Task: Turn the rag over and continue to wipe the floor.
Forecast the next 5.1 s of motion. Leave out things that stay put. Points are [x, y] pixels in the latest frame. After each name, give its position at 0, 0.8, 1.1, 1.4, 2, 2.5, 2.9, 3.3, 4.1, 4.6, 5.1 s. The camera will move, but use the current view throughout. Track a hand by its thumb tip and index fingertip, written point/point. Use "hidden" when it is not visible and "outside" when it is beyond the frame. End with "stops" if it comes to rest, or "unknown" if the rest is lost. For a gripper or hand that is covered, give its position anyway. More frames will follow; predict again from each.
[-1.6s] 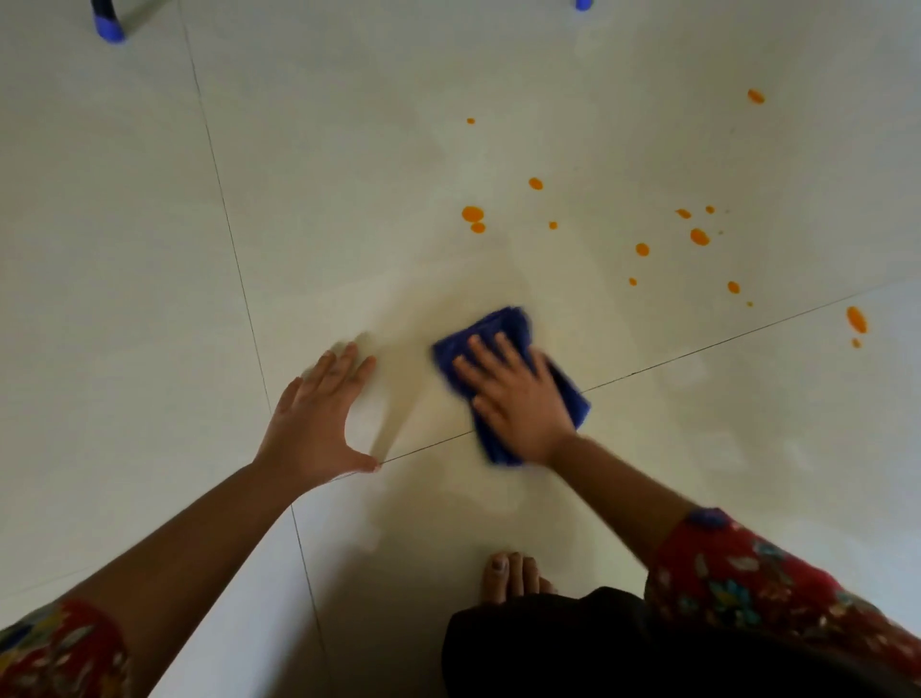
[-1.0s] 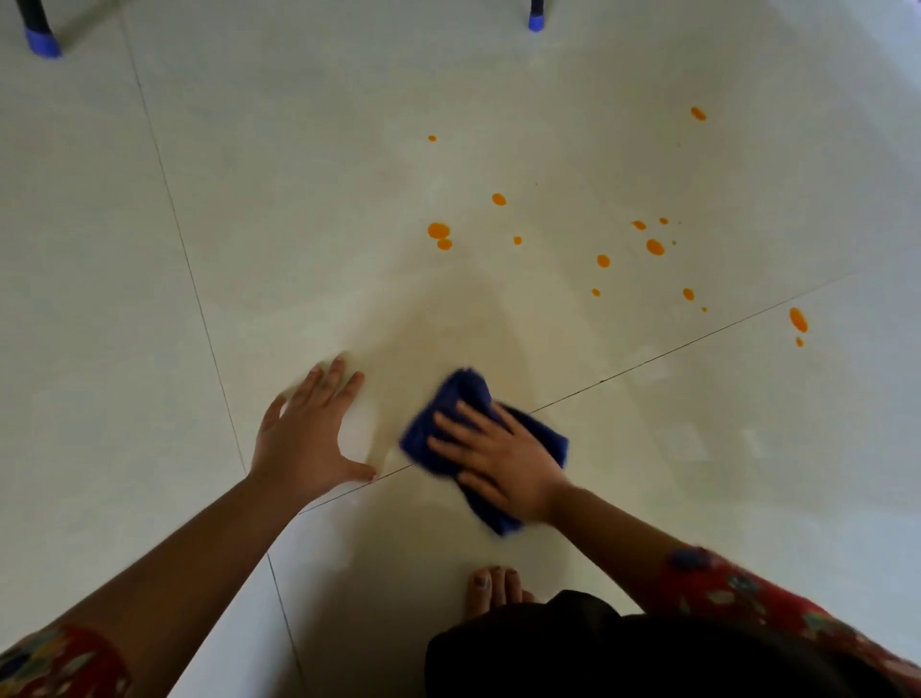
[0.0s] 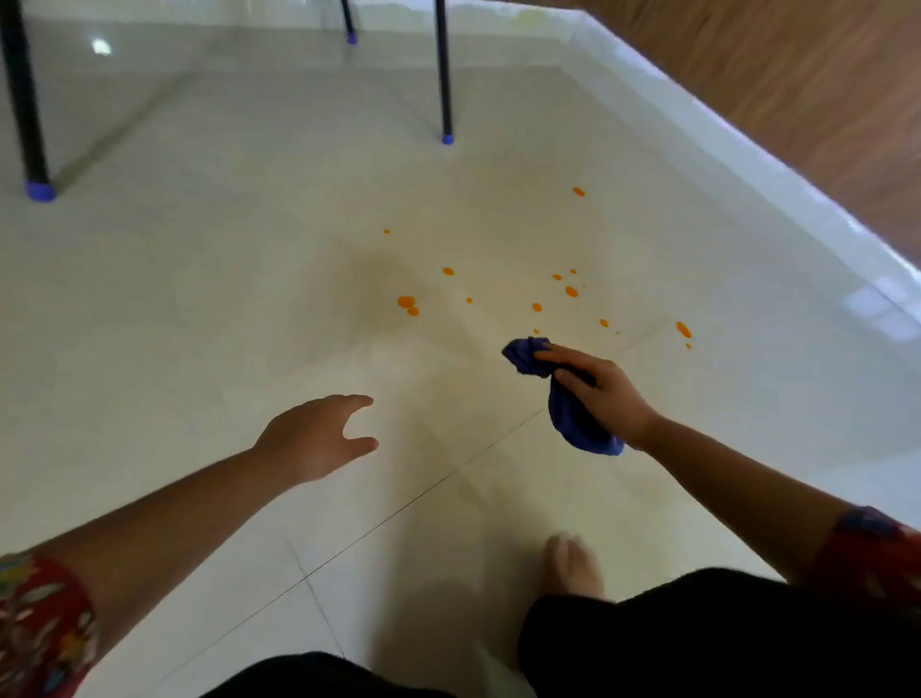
dark blue rag: [567, 396] [656, 345] [679, 332] [711, 337] [704, 399] [685, 354] [658, 345] [641, 361] [597, 358] [571, 375] [554, 365]
left hand: [379, 436]/[375, 391] [590, 340]/[581, 322] [613, 323]/[606, 308] [625, 351]/[620, 328] [625, 373]/[602, 310] [623, 373]/[597, 308] [606, 356]/[592, 303] [595, 349]/[583, 299] [519, 345]/[500, 319] [510, 341]/[494, 323] [487, 334]/[468, 320]

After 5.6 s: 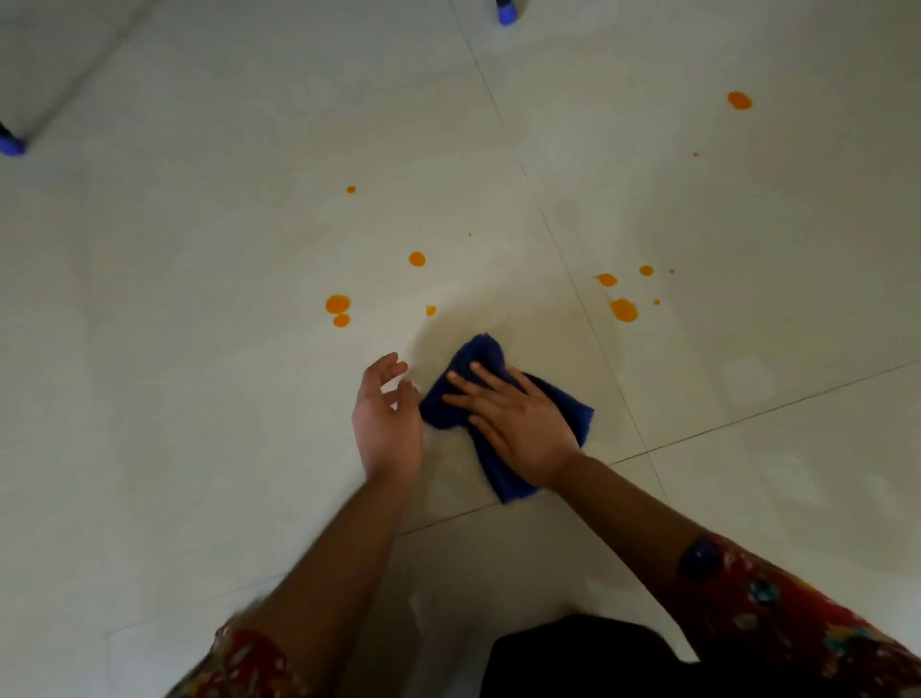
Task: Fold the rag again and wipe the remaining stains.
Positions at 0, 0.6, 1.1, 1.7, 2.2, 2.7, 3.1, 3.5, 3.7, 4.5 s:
dark blue rag: [504, 417] [516, 407] [501, 402] [471, 461] [501, 479] [496, 444] [493, 434] [501, 436] [483, 442] [504, 432]
left hand: [402, 379]/[397, 355] [462, 375]/[474, 375] [380, 376]/[411, 352] [437, 412]/[448, 343] [453, 413]/[453, 377] [415, 394]/[427, 399] [366, 420]/[374, 392] [458, 434]/[456, 411] [413, 425]/[428, 425] [326, 375]/[340, 389]
right hand: [471, 414]/[446, 391] [577, 385]/[544, 376] [638, 395]/[615, 357] [455, 435]/[453, 428] [525, 415]/[503, 431] [562, 397]/[538, 394] [611, 406]/[576, 362] [532, 435]/[520, 361] [571, 424]/[573, 409] [603, 379]/[581, 379]

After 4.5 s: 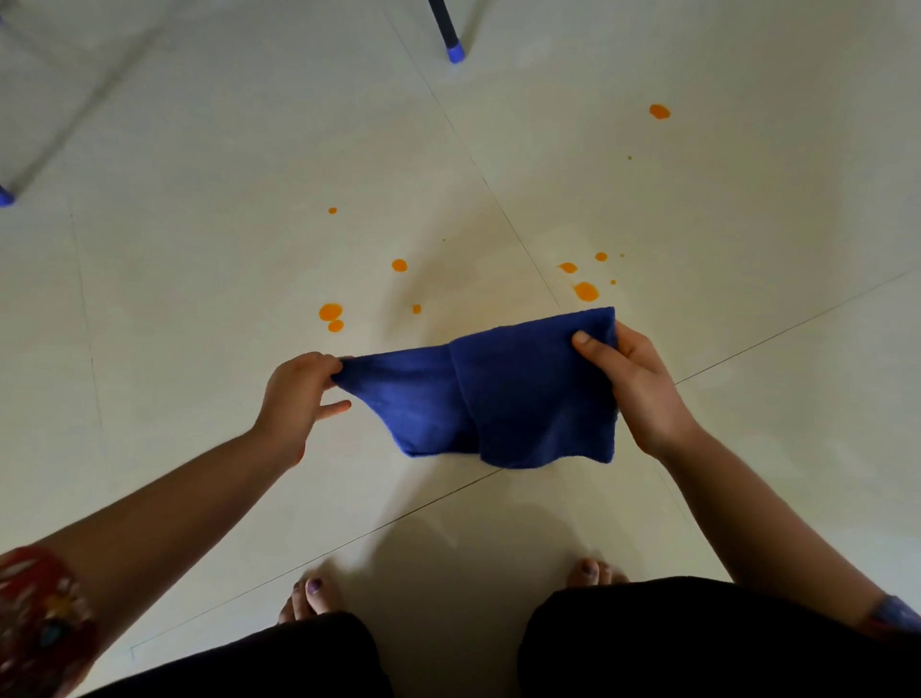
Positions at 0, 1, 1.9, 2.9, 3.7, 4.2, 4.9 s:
dark blue rag: [497, 391] [439, 394] [458, 415] [455, 278] [427, 217] [401, 222] [352, 354]
left hand: [333, 365]/[348, 374] [413, 345]/[422, 322] [388, 392]/[394, 366] [269, 351]/[255, 324] [273, 354]/[258, 327] [274, 354]/[260, 328] [240, 348]/[232, 323]
right hand: [574, 332]/[556, 334] [476, 365]/[483, 308] [517, 409]/[504, 370] [425, 274]/[436, 243] [397, 213]/[403, 190] [373, 218]/[363, 199] [337, 375]/[303, 371]

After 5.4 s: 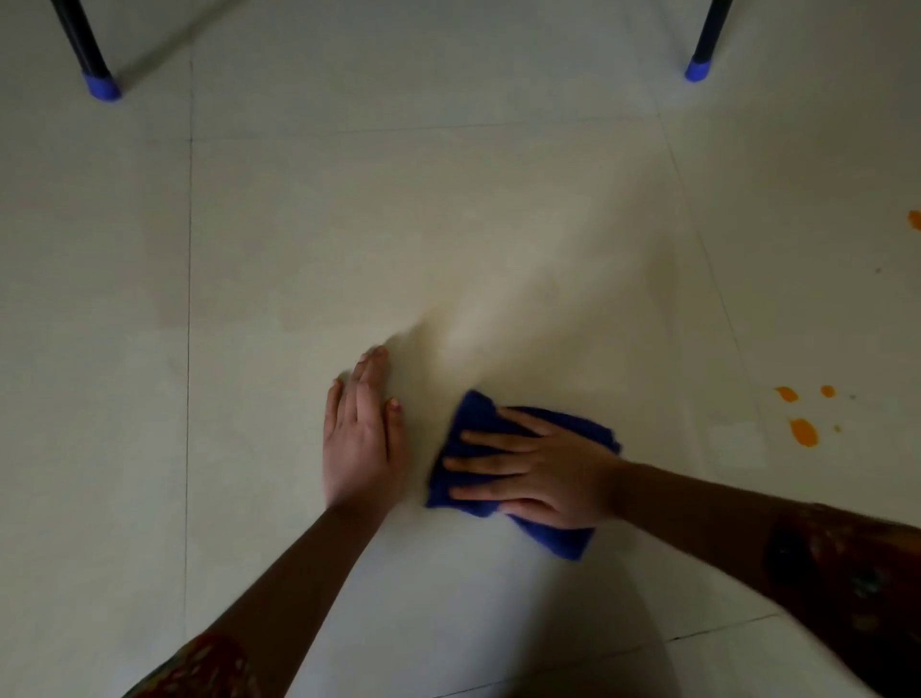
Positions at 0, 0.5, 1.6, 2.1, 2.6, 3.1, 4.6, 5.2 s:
dark blue rag: [521, 469] [518, 418] [560, 410] [681, 459] [756, 540] [819, 526] [733, 406] [775, 458]
left hand: [387, 399]/[378, 355] [391, 400]/[376, 355] [426, 418]/[411, 371] [603, 398]/[572, 351] [691, 385]/[654, 332] [676, 393]/[660, 335] [656, 380]/[653, 333] [660, 382]/[658, 332]
right hand: [497, 494]/[453, 475] [490, 439]/[448, 412] [513, 419]/[507, 358] [663, 506]/[615, 454] [742, 570]/[700, 538] [797, 549]/[758, 521] [698, 417]/[673, 370] [752, 488]/[714, 456]

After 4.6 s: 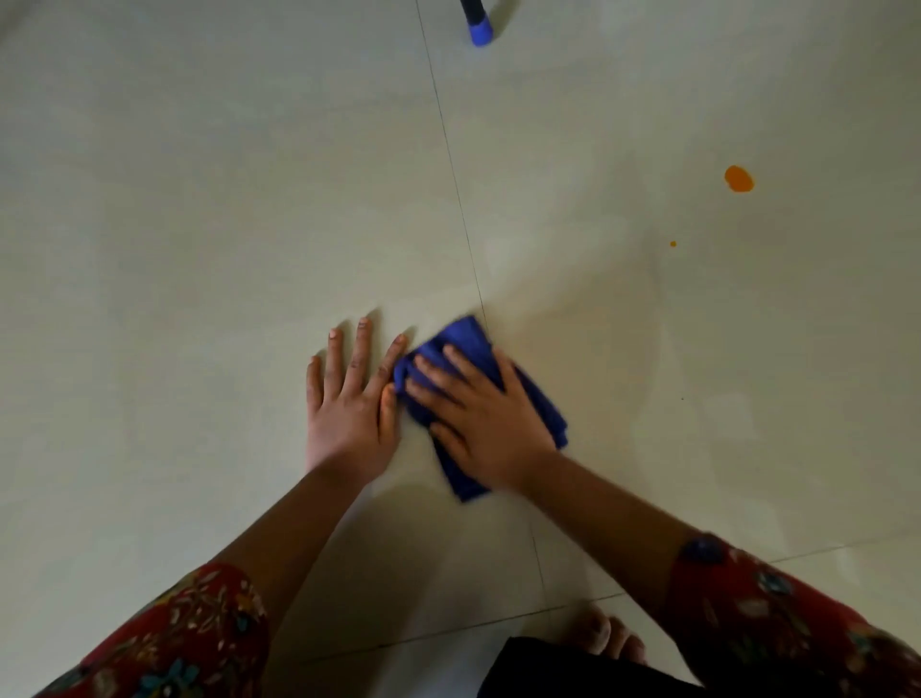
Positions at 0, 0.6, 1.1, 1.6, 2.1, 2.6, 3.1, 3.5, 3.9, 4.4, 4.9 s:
dark blue rag: [478, 406] [518, 460] [548, 519] [667, 488] [722, 420] [761, 360] [819, 307] [834, 261] [714, 258] [692, 280] [740, 314]
left hand: [390, 384]/[393, 334] [393, 386]/[394, 334] [396, 385]/[395, 334] [469, 380]/[448, 329] [515, 362]/[502, 309] [567, 272]/[556, 230] [579, 247]/[578, 204] stops
right hand: [434, 420]/[414, 372] [492, 491]/[451, 460] [525, 549]/[479, 527] [627, 502]/[595, 455] [679, 419]/[663, 371] [722, 348]/[721, 302] [780, 284]/[802, 246] [809, 239]/[825, 210] [685, 253]/[664, 225] [649, 285]/[649, 237] [693, 308]/[702, 266]

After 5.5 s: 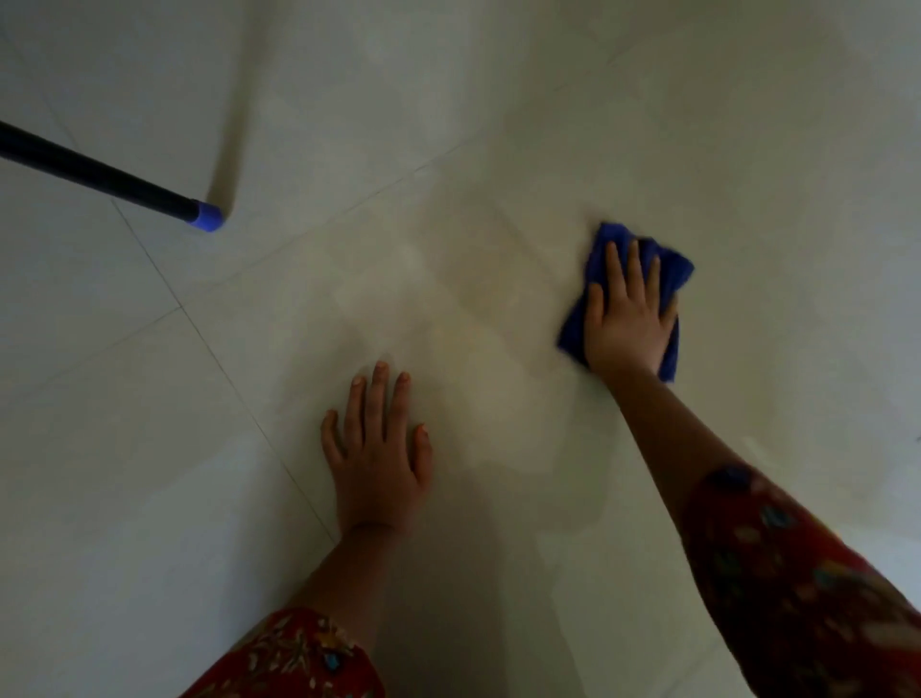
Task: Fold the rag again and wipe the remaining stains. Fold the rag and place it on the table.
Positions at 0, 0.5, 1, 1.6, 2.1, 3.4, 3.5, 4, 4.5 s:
dark blue rag: [627, 302] [523, 274] [641, 545] [535, 569] [415, 409] outside outside outside outside
left hand: [414, 428]/[395, 377] [412, 427]/[393, 376] [414, 425]/[397, 377] [303, 607]/[259, 546] [261, 632]/[184, 559] outside outside outside outside
right hand: [594, 286]/[615, 248] [484, 277]/[480, 235] [596, 534]/[600, 478] [502, 592]/[468, 552] [373, 424]/[353, 377] outside outside outside outside

